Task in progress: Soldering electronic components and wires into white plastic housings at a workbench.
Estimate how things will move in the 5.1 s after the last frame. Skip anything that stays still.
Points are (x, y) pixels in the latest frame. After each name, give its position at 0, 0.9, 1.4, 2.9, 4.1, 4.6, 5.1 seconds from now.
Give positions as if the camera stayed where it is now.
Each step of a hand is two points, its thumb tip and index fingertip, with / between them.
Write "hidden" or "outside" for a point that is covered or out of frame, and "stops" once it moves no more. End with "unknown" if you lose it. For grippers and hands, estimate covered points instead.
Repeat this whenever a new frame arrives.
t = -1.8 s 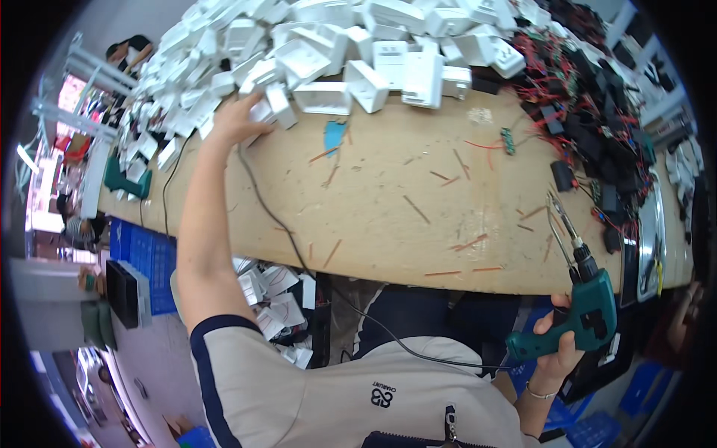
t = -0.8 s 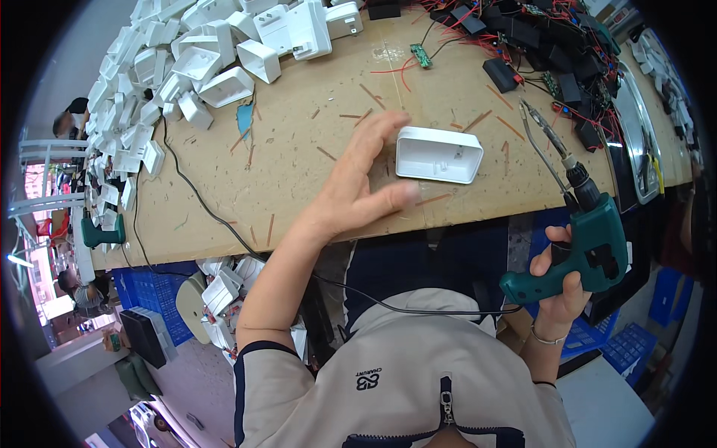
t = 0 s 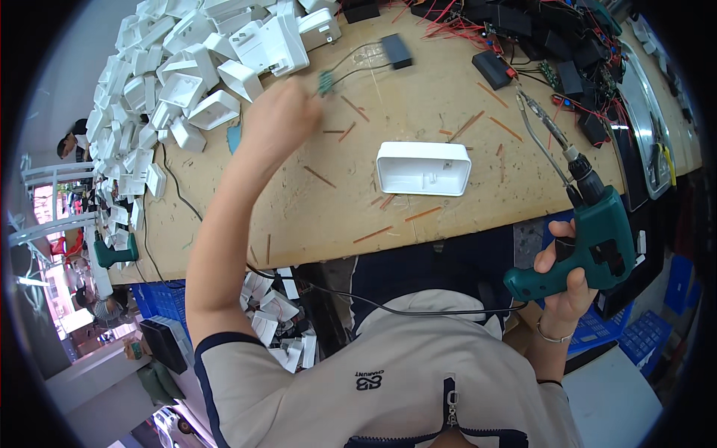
green soldering gun: (599, 237) (582, 215) (539, 190) (555, 214) (558, 307) (533, 300) (532, 292)
white plastic housing: (423, 169) (423, 169) (423, 169) (423, 169) (429, 165) (436, 154) (438, 154)
circuit board with black capacitor and red wires: (361, 65) (309, 141) (307, 194) (315, 179) (327, 204) stops
left hand: (310, 99)/(298, 102) (363, 228)/(358, 221) (359, 209)/(363, 203) (414, 213)/(417, 202) (428, 190)/(427, 185) (433, 166)/(430, 162) (437, 167)/(432, 161)
right hand: (580, 275)/(577, 211) (573, 261)/(549, 196) (539, 215)/(508, 159) (551, 247)/(522, 186) (525, 343)/(535, 281) (494, 331)/(507, 279) (494, 321)/(511, 272)

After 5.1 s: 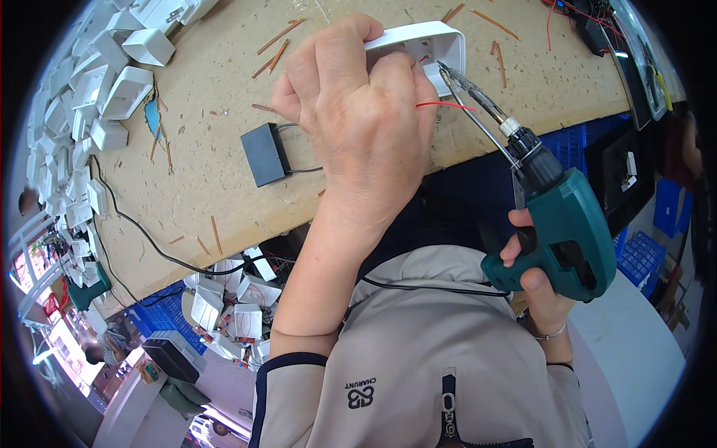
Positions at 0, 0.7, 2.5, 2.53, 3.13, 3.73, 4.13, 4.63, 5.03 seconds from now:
green soldering gun: (567, 231) (569, 221) (568, 216) (568, 216) (568, 221) (575, 235) (603, 265) (607, 258) (608, 258)
white plastic housing: (414, 54) (417, 53) (419, 53) (419, 53) (421, 53) (416, 57) (413, 60) (398, 57) (398, 57)
right hand: (531, 277)/(530, 205) (530, 268)/(533, 201) (520, 264)/(533, 209) (521, 265)/(534, 206) (522, 270)/(537, 199) (532, 286)/(538, 213) (555, 313)/(573, 223) (561, 311)/(576, 216) (558, 310)/(579, 210)

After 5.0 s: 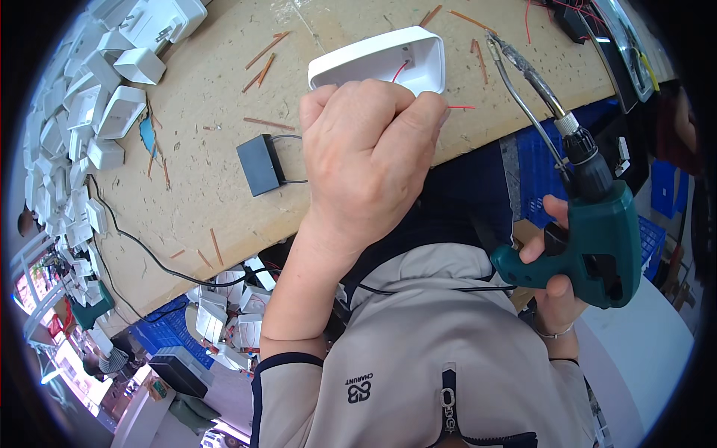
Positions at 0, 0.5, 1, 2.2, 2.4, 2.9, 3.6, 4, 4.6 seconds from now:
green soldering gun: (600, 241) (585, 247) (559, 223) (557, 204) (558, 203) (555, 206) (555, 203) (554, 209) (586, 237)
white plastic housing: (379, 63) (390, 63) (399, 60) (401, 58) (401, 58) hidden hidden hidden (400, 60)
left hand: (420, 124)/(435, 109) (398, 98)/(396, 88) (386, 74)/(383, 70) unknown
right hand: (554, 296)/(568, 197) (542, 305)/(542, 216) (522, 273)/(520, 202) (511, 247)/(525, 187) (511, 250)/(526, 188) (512, 257)/(528, 177) (507, 252)/(527, 174) (509, 256)/(526, 177) (545, 293)/(540, 206)

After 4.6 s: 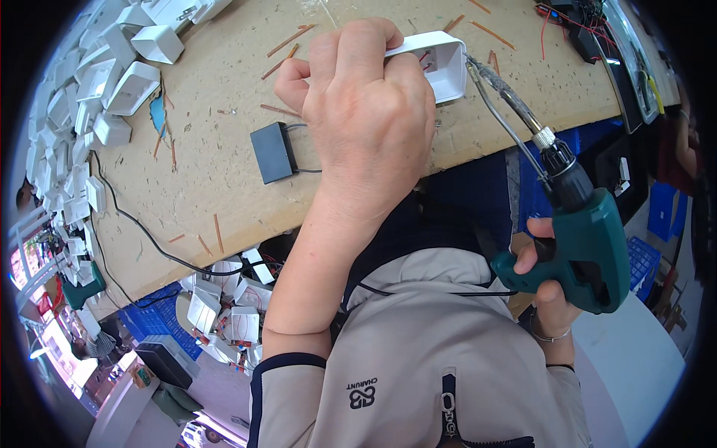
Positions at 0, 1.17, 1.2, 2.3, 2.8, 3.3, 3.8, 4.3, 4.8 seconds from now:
green soldering gun: (588, 246) (564, 204) (564, 204) (585, 235) (606, 229) (630, 231) (623, 145) (597, 133) (585, 136)
white plastic housing: (421, 63) (421, 60) (421, 60) (422, 61) (423, 71) (252, 33) (187, 407) (239, 363) (233, 346)
circuit board with black capacitor and red wires: (277, 152) (277, 152) (276, 153) (274, 152) (276, 153) (268, 167) (229, 413) (260, 368) (246, 344)
left hand: (406, 72)/(405, 68) (405, 70)/(403, 66) (404, 71)/(402, 67) (402, 70)/(402, 67) (412, 79)/(387, 40) (241, 77)/(239, 55) (194, 412)/(182, 404) (243, 367)/(232, 366) (236, 353)/(234, 355)
right hand: (548, 297)/(545, 215) (524, 245)/(531, 191) (523, 246)/(531, 191) (551, 281)/(545, 204) (575, 271)/(583, 187) (605, 284)/(588, 185) (629, 212)/(582, 114) (608, 208)/(547, 103) (596, 211)/(539, 109)

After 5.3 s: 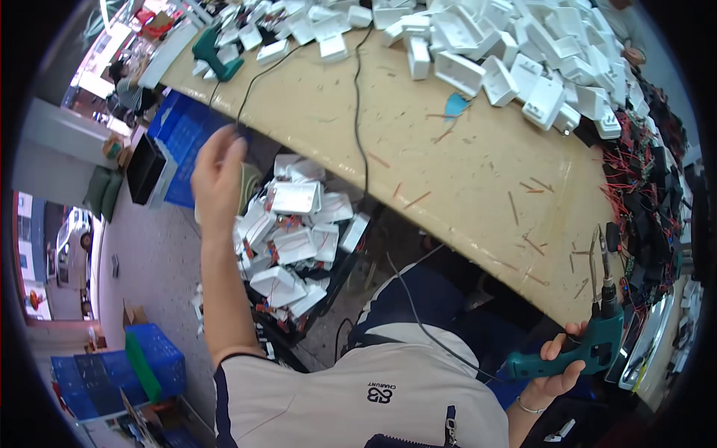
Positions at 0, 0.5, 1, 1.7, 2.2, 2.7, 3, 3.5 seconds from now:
green soldering gun: (597, 339) (602, 345) (599, 353) (614, 319) (614, 312) (617, 313) (627, 312) (632, 283)
white plastic housing: (418, 57) (428, 63) (548, 217) stops
pair of white plastic housings: (333, 47) (333, 47) (333, 47) (333, 47) (339, 39) (424, 12) (543, 65) (525, 55)
left hand: (236, 147)/(231, 135) (425, 73)/(418, 73) (517, 240)/(526, 235) (345, 43)/(323, 20) (327, 34)/(320, 35) (401, 1)/(400, 1) (542, 78)/(526, 48) (302, 31)/(262, 36)
right hand: (580, 367)/(586, 318) (582, 366)/(589, 325) (581, 373)/(589, 331) (599, 336)/(588, 317) (600, 322)/(598, 300) (605, 328)/(605, 294) (616, 329)/(609, 299) (619, 319)/(620, 278)

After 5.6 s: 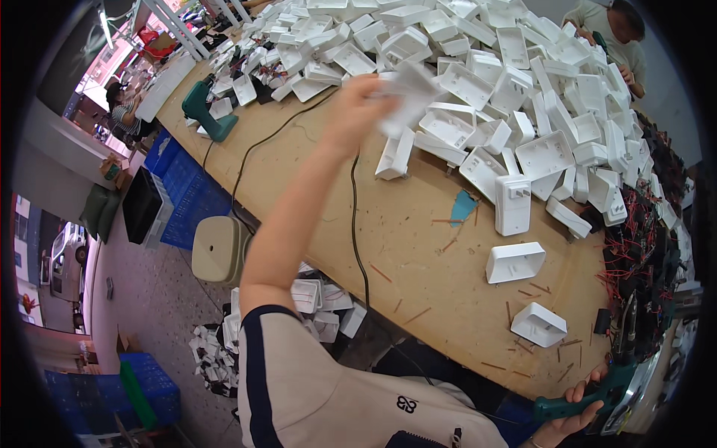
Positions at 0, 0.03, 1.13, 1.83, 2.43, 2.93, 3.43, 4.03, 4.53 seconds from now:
pair of white plastic housings: (408, 99) (440, 109) (505, 165) stops
bunch of white plastic housings: hidden hidden (311, 76) (395, 76) (516, 113) (516, 113) (516, 113) hidden hidden
white plastic housing: hidden hidden hidden hidden hidden (349, 67) (471, 52) (497, 109) (497, 109)
left hand: (393, 102)/(391, 92) (419, 106)/(415, 97) (327, 72)/(300, 78) (387, 64)/(387, 64) (405, 76)/(386, 55) (368, 86)/(352, 76) (491, 90)/(472, 73) (390, 70)/(383, 40) (327, 91)/(349, 62)
right hand: (598, 402)/(604, 372) (598, 402)/(603, 373) (589, 385)/(596, 381) (599, 398)/(605, 366) (597, 402)/(603, 372) (594, 399)/(598, 372) (598, 404)/(597, 380) (598, 408)/(593, 387) (598, 398)/(603, 371)

